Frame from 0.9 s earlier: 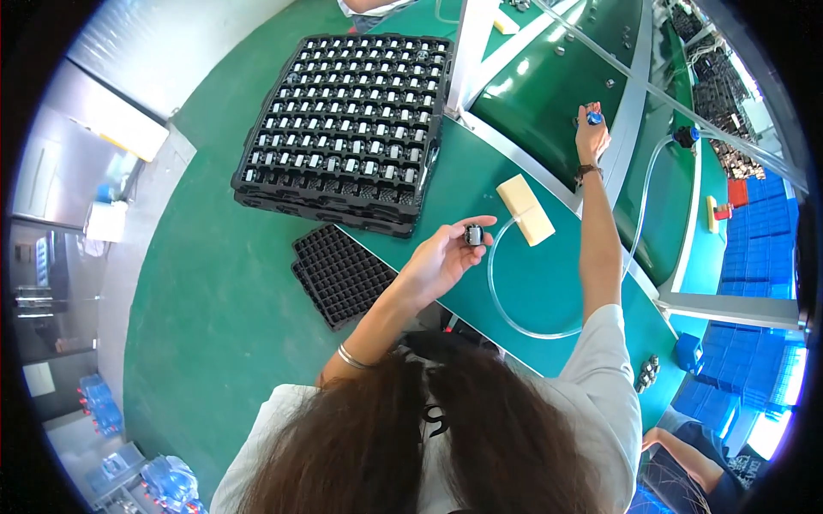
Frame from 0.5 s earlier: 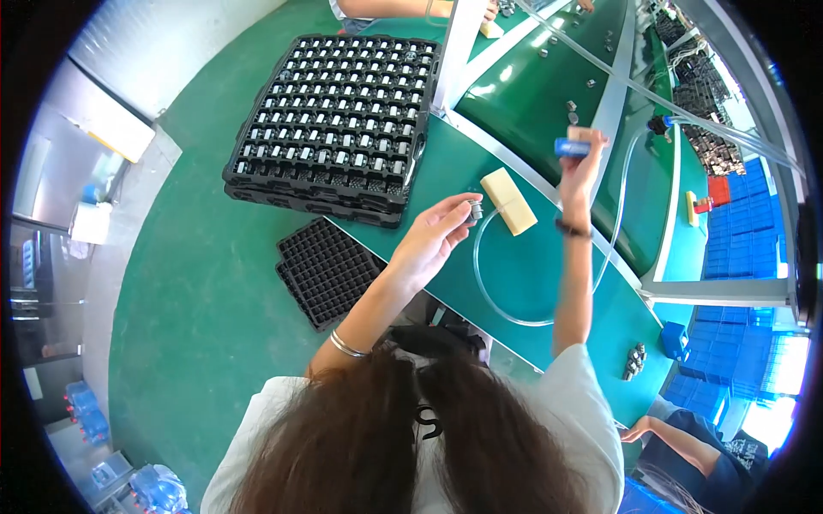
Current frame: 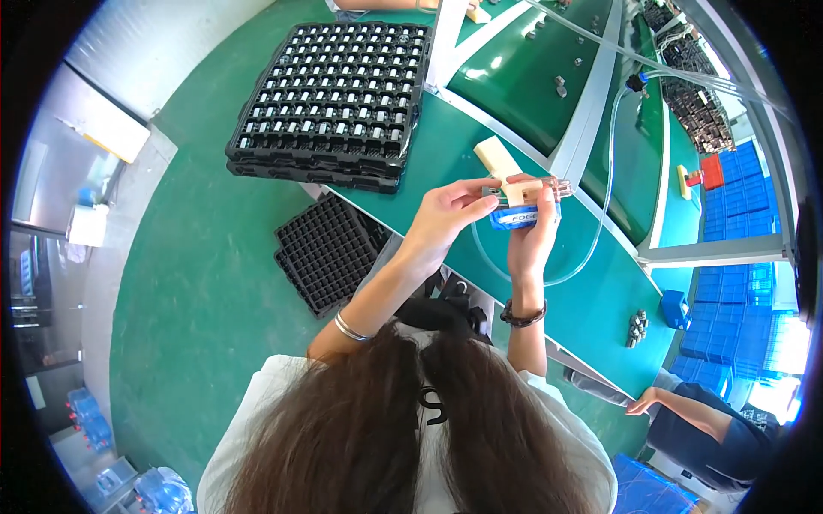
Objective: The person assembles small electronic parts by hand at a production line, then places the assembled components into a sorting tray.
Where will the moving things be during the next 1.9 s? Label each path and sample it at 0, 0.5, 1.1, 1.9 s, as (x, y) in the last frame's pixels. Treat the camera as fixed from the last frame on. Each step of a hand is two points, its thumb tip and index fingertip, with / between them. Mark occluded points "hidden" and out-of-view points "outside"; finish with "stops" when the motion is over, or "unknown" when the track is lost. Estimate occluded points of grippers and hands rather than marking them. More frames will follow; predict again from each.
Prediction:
small metal motor component: (492, 194) (478, 221) (476, 201) (474, 178)
blue battery tester with beige connector: (518, 209) (511, 231) (521, 156) (527, 173)
left hand: (492, 199)/(499, 184) (485, 228)/(491, 213) outside (489, 176)/(486, 164)
right hand: (549, 188)/(521, 178) (520, 214)/(500, 206) (511, 141)/(522, 148) (553, 156)/(535, 153)

